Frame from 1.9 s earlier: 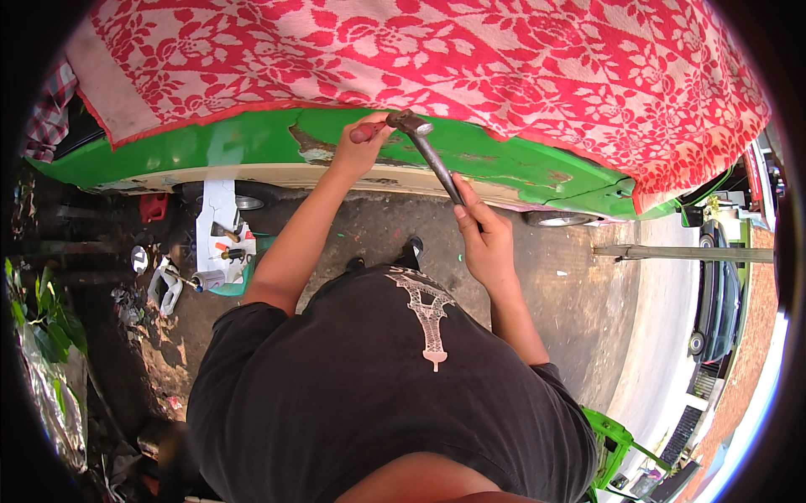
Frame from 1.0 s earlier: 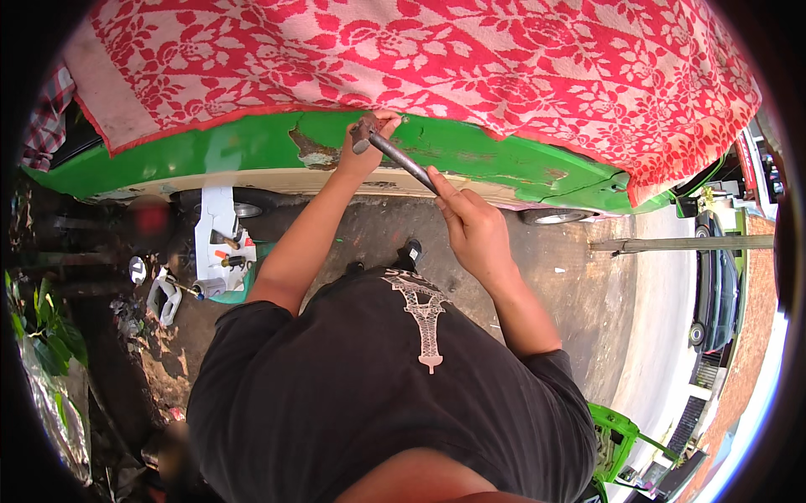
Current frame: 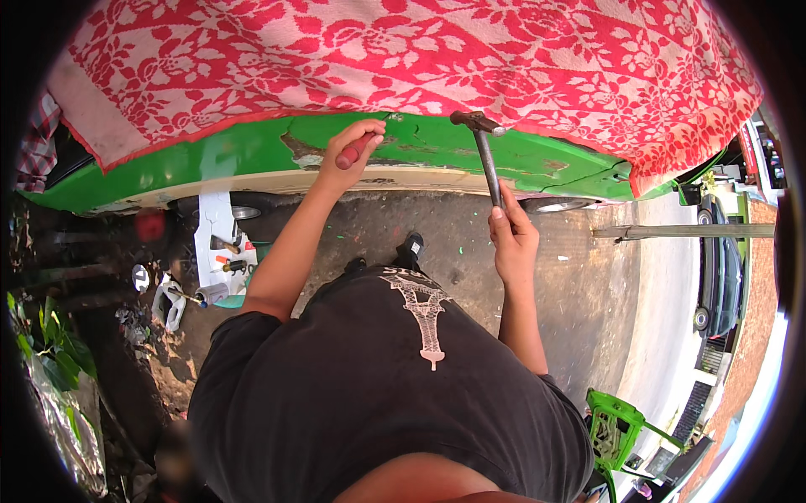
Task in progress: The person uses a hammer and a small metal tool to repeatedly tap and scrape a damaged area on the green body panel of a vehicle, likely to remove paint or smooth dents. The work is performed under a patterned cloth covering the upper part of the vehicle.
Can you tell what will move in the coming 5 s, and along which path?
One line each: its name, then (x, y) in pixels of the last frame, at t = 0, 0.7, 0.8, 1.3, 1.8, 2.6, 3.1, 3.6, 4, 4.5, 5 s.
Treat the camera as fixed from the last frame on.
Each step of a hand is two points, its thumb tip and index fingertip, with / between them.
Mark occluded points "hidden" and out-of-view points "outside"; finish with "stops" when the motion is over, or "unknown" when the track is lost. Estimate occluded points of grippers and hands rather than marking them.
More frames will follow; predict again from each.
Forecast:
metal hammer: (486, 156) (486, 154) (486, 154) (489, 155) (490, 158) (495, 114) (520, 109) (513, 125) (515, 142) (507, 163) (499, 183)
red-handled screwdriver: (359, 146) (381, 154) (383, 154) (397, 154) (407, 136) (426, 88) (393, 104) (412, 174) (404, 170) (400, 170) (410, 162)
left hand: (380, 138)/(381, 129) (394, 148)/(397, 140) (394, 148)/(399, 140) (391, 159)/(408, 143) (400, 145)/(411, 123) (420, 104)/(424, 89) (399, 117)/(399, 112) (410, 177)/(416, 168) (402, 175)/(408, 164) (398, 176)/(404, 164) (406, 168)/(411, 159)
right hand: (493, 211)/(499, 184) (493, 208)/(499, 184) (493, 207)/(499, 183) (494, 210)/(500, 185) (494, 215)/(501, 188) (504, 170)/(507, 143) (528, 158)/(528, 133) (521, 174)/(520, 151) (517, 191)/(519, 167) (505, 217)/(511, 191) (492, 239)/(504, 212)

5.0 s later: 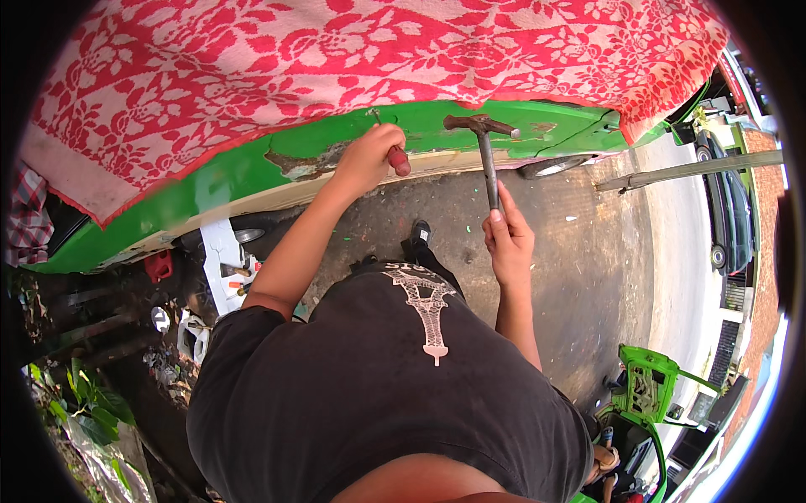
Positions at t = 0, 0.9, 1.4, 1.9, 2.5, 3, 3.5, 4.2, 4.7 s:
metal hammer: (486, 156) (518, 138) (502, 140) (493, 135) (518, 137) (502, 138) (500, 139) (518, 126) (494, 116)
red-handled screwdriver: (394, 153) (437, 112) (431, 122) (427, 114) (433, 133) (423, 138) (415, 137) (414, 113) (408, 101)
left hand: (392, 159)/(394, 150) (424, 117)/(430, 113) (418, 124)/(426, 120) (418, 120)/(425, 117) (421, 134)/(428, 129) (417, 136)/(424, 133) (408, 138)/(414, 132) (410, 119)/(414, 112) (409, 107)/(409, 106)
right hand: (490, 213)/(497, 184) (514, 186)/(516, 163) (511, 185)/(509, 161) (507, 178)/(504, 154) (524, 181)/(523, 156) (514, 183)/(511, 159) (513, 183)/(509, 160) (514, 178)/(515, 151) (510, 168)/(510, 141)

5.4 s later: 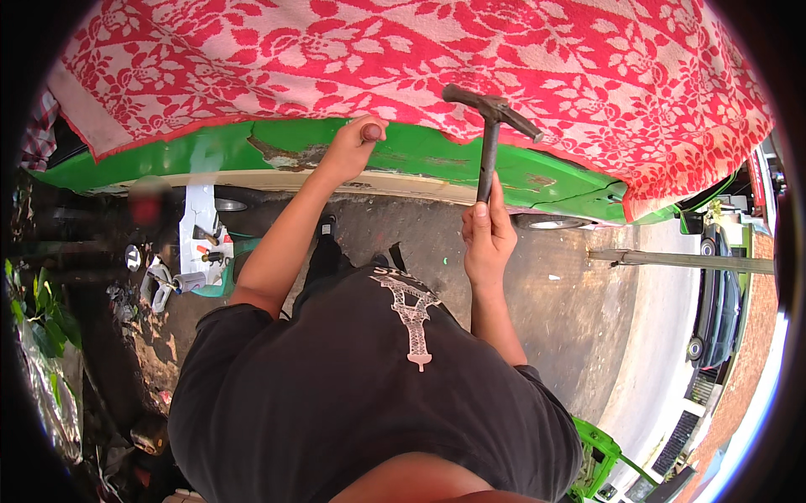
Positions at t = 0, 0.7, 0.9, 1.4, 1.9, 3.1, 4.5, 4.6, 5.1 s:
metal hammer: (489, 143) (491, 177) (491, 178) (489, 179) (482, 179) (405, 190) (458, 175) (459, 172) (427, 232)
red-handled screwdriver: (370, 132) (349, 184) (350, 182) (350, 179) (351, 179) (365, 137) (343, 187) (345, 184) (358, 164)
left hand: (374, 140)/(380, 134) (364, 192)/(351, 180) (369, 188)/(353, 178) (370, 187)/(354, 175) (373, 185)/(357, 173) (373, 153)/(371, 143) (363, 192)/(346, 184) (363, 188)/(347, 179) (363, 171)/(360, 160)
right hand: (475, 204)/(485, 174) (483, 229)/(491, 204) (483, 230)/(492, 205) (483, 230)/(491, 205) (476, 230)/(484, 205) (442, 234)/(439, 206) (462, 230)/(471, 202) (462, 226)/(471, 199) (441, 249)/(443, 226)

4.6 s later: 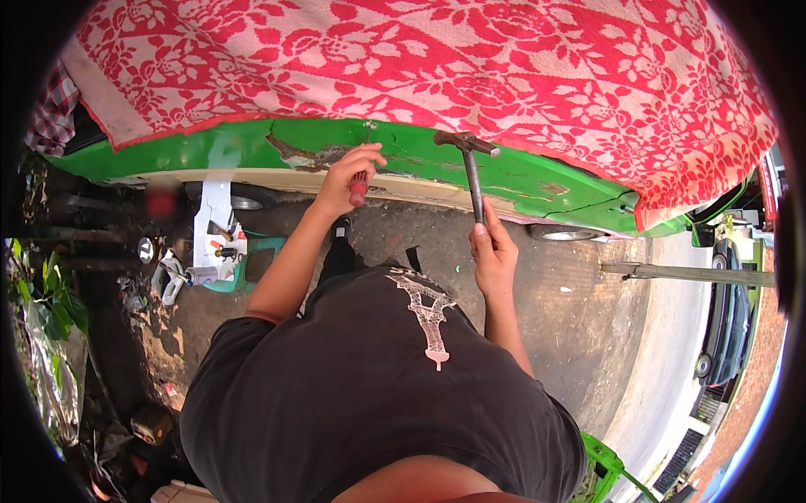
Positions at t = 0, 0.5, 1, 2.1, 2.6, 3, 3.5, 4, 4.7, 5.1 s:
metal hammer: (472, 174) (439, 230) (418, 177) (476, 137) (494, 161) (481, 213) (491, 189) (487, 166) (462, 179) (460, 188)
red-handled screwdriver: (360, 181) (374, 162) (374, 132) (379, 110) (376, 169) (356, 187) (358, 173) stops
left hand: (378, 186)/(363, 177) (379, 170)/(376, 158) (382, 147)/(380, 138) (387, 118)/(392, 118) (375, 175)/(378, 167) (362, 198)/(358, 185) (367, 178)/(360, 174) (363, 171)/(360, 168) (366, 178)/(358, 171) (364, 179)/(362, 169)
right hand: (474, 227)/(483, 200) (452, 248)/(455, 223) (444, 223)/(448, 192) (465, 201)/(477, 168) (476, 224)/(491, 193) (464, 266)/(479, 242) (481, 244)/(493, 219) (487, 219)/(494, 194) (460, 233)/(470, 207) (454, 242)/(464, 217)

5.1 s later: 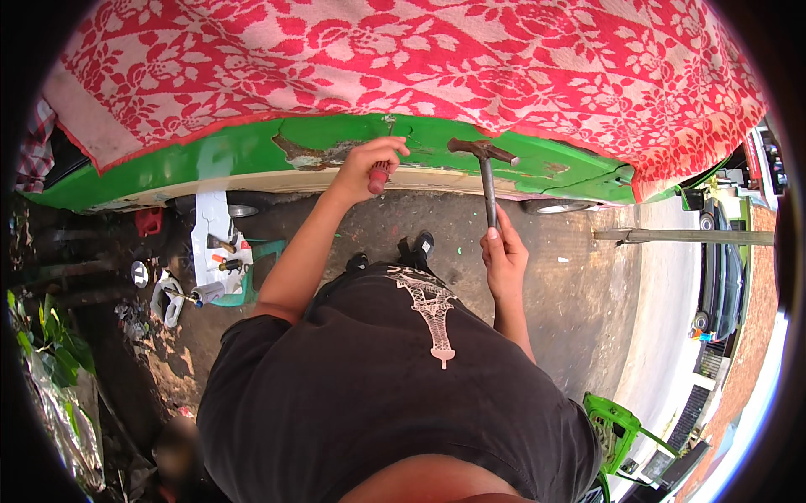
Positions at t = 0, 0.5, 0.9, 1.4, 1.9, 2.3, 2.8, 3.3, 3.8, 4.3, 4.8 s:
metal hammer: (487, 179) (473, 181) (444, 199) (459, 197) (495, 185) (494, 191) (477, 197) (437, 245) (459, 209) (472, 182) (506, 169)
red-handled screwdriver: (380, 170) (394, 167) (400, 153) (405, 144) (386, 188) (385, 187) (388, 176) (396, 165) (413, 151) (421, 135) (392, 175)
left hand: (388, 175)/(387, 166) (396, 170)/(404, 155) (404, 160)/(408, 148) (403, 146)/(410, 138) (391, 192)/(393, 184) (391, 190)/(392, 182) (392, 180)/(392, 170) (402, 167)/(401, 158) (408, 156)/(412, 146) (414, 140)/(425, 132) (395, 179)/(394, 168)
right hand: (488, 231)/(492, 206) (478, 233)/(482, 209) (466, 246)/(469, 220) (466, 240)/(469, 214) (489, 236)/(501, 210) (486, 242)/(499, 216) (475, 252)/(485, 227) (451, 264)/(454, 245) (463, 253)/(469, 232) (477, 230)/(488, 203) (500, 221)/(510, 194)

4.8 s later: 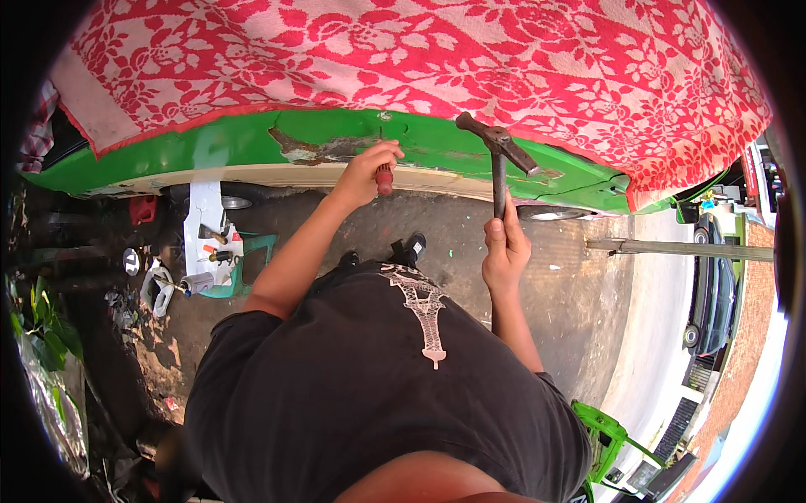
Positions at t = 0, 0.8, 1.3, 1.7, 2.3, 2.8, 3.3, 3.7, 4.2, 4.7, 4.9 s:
metal hammer: (499, 169) (494, 178) (490, 184) (471, 179) (425, 188) (508, 166) (497, 176) (490, 175) (486, 175) (488, 178) (488, 196)
red-handled screwdriver: (384, 171) (381, 170) (382, 167) (380, 159) (386, 131) (332, 140) (372, 169) (369, 167) (384, 167) (393, 162) (399, 157)
left hand: (387, 175)/(387, 164) (391, 171)/(382, 166) (388, 169)/(387, 159) (385, 165)/(385, 152) (393, 141)/(393, 134) (360, 129)/(347, 141) (388, 162)/(376, 164) (387, 159)/(373, 162) (393, 170)/(390, 161) (398, 164)/(397, 154) (402, 157)/(405, 148)
right hand: (490, 221)/(501, 194) (487, 228)/(500, 202) (481, 236)/(496, 210) (472, 234)/(482, 208) (450, 230)/(454, 201) (493, 221)/(509, 194) (487, 228)/(501, 202) (484, 228)/(496, 201) (482, 229)/(492, 202) (482, 232)/(494, 206) (476, 246)/(491, 220)

